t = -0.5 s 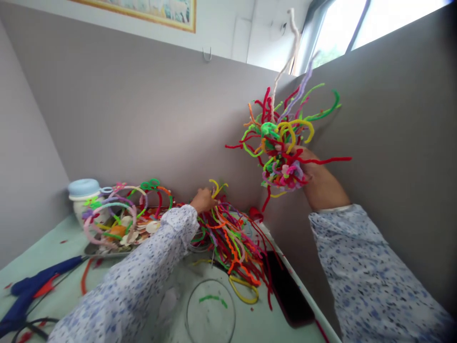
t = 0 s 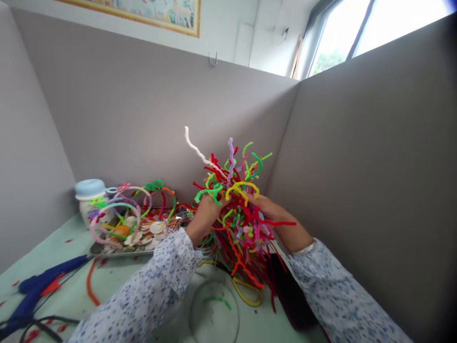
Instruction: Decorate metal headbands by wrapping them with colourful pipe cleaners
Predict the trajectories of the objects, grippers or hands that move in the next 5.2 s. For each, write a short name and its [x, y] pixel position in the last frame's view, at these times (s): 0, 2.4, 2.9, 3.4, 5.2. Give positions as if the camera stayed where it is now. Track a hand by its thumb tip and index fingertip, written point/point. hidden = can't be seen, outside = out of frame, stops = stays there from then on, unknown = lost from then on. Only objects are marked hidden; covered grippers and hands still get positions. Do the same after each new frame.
bundle of colourful pipe cleaners: [241, 202] [248, 198] [233, 223] [242, 218] [237, 249]
left hand: [234, 197]/[233, 195] [247, 201]/[251, 201] [235, 196]/[237, 205] [229, 204]/[233, 206] [213, 181]/[221, 194]
right hand: [241, 196]/[236, 197] [250, 201]/[246, 200] unknown

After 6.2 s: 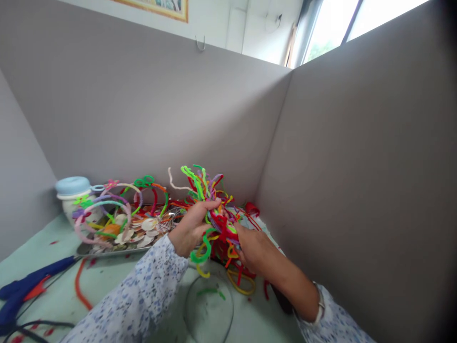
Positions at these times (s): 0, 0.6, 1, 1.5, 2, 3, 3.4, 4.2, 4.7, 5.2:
bundle of colourful pipe cleaners: [218, 217] [251, 174] [240, 190] [243, 149] [233, 179] [237, 203] stops
loose heap of pipe cleaners: [232, 250] [232, 250] [232, 250] [232, 250] [232, 250] [232, 250] [223, 232] [226, 221] [222, 218] [222, 218]
right hand: [238, 248]/[230, 231] [265, 195]/[267, 183] [261, 201]/[257, 190] [267, 169]/[272, 150] [254, 184]/[247, 173] [239, 205]/[239, 200] [223, 227]/[225, 204] [241, 218]/[240, 203] [225, 239]/[223, 243] [221, 250]/[222, 251]

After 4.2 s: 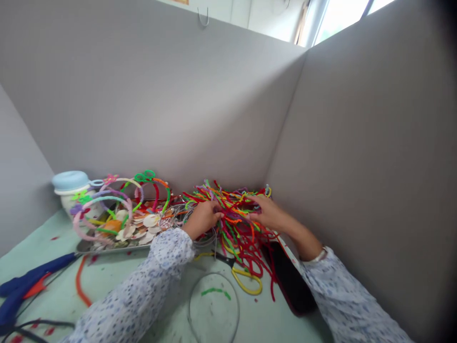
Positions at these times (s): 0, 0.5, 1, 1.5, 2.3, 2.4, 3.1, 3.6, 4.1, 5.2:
long green pipe cleaner: hidden hidden [219, 240] [219, 240] [236, 247] [242, 243] [252, 234] [243, 249] [266, 272] [246, 222]
left hand: [221, 215]/[222, 214] [206, 244]/[210, 249] [206, 249]/[211, 254] [218, 267]/[216, 270] [223, 231]/[228, 216] [226, 228]/[229, 214] [216, 234]/[219, 219] [216, 227]/[218, 228] [233, 249]/[235, 246] [225, 241]/[224, 251]
right hand: [248, 215]/[246, 199] [231, 238]/[229, 242] [226, 248]/[228, 250] [241, 231]/[239, 238] [232, 246]/[228, 245] [238, 240]/[234, 240] [250, 229]/[244, 232] [239, 246]/[237, 253] [239, 251]/[238, 255] [228, 242]/[229, 247]

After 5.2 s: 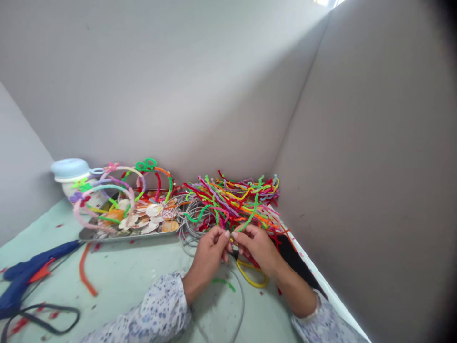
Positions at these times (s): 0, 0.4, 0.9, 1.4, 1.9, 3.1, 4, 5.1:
long green pipe cleaner: [253, 212] [254, 215] [263, 215] [270, 209] [285, 207] [241, 234] hidden [271, 279]
thin metal headband: [217, 297] [217, 297] [217, 297] [217, 297] [217, 297] [223, 284] [228, 254] [231, 249]
left hand: [230, 232]/[230, 242] [230, 231]/[227, 245] [231, 229]/[230, 241] [234, 227]/[229, 241] [212, 260]/[205, 264] [221, 251]/[220, 252] [212, 260]/[215, 260] [210, 261]/[212, 255]
right hand: [233, 233]/[234, 238] [233, 232]/[234, 236] [236, 230]/[235, 234] [243, 223]/[244, 229] [256, 214]/[256, 223] [229, 257]/[227, 258] unknown

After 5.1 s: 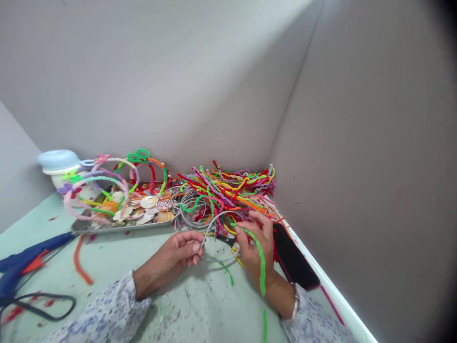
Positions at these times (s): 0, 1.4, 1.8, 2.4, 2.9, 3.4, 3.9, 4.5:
long green pipe cleaner: [262, 262] [234, 277] [231, 280] [230, 280] [227, 280] [229, 277] stops
thin metal headband: [224, 236] [226, 243] [229, 242] [228, 243] [229, 242] [230, 241] [231, 248] [229, 252]
left hand: [202, 247]/[204, 242] [206, 245]/[211, 243] [208, 242]/[209, 254] stops
right hand: [239, 232]/[236, 228] [211, 252]/[210, 250] [212, 252]/[209, 252] [212, 251]/[209, 253] [211, 253]/[208, 252] [214, 254]/[206, 241] [213, 251]/[206, 243] [212, 252]/[205, 245]

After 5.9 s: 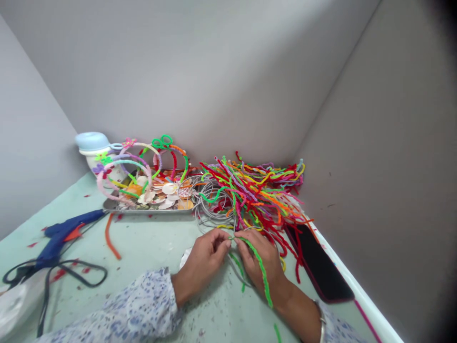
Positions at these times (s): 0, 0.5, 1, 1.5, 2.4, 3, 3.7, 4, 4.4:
long green pipe cleaner: [264, 273] [258, 277] [255, 278] [262, 278] [275, 254] [250, 239] [222, 227] [235, 214] [237, 212]
thin metal headband: [250, 265] [249, 268] [247, 269] [248, 272] [249, 275] [239, 259] [243, 296] [238, 297] [237, 301]
left hand: [230, 240]/[233, 244] [229, 241]/[232, 245] [228, 239]/[231, 246] [227, 241]/[231, 248] [231, 246]/[234, 251] [224, 230]/[223, 236] [236, 243]/[234, 250] [234, 247]/[234, 251] [237, 250]/[235, 255]
right hand: [240, 241]/[233, 238] [238, 244]/[232, 241] [236, 246]/[230, 243] [236, 243]/[229, 240] [237, 240]/[235, 248] [249, 238]/[246, 227] [238, 242]/[235, 248] [235, 239]/[237, 248] [234, 241]/[235, 248]

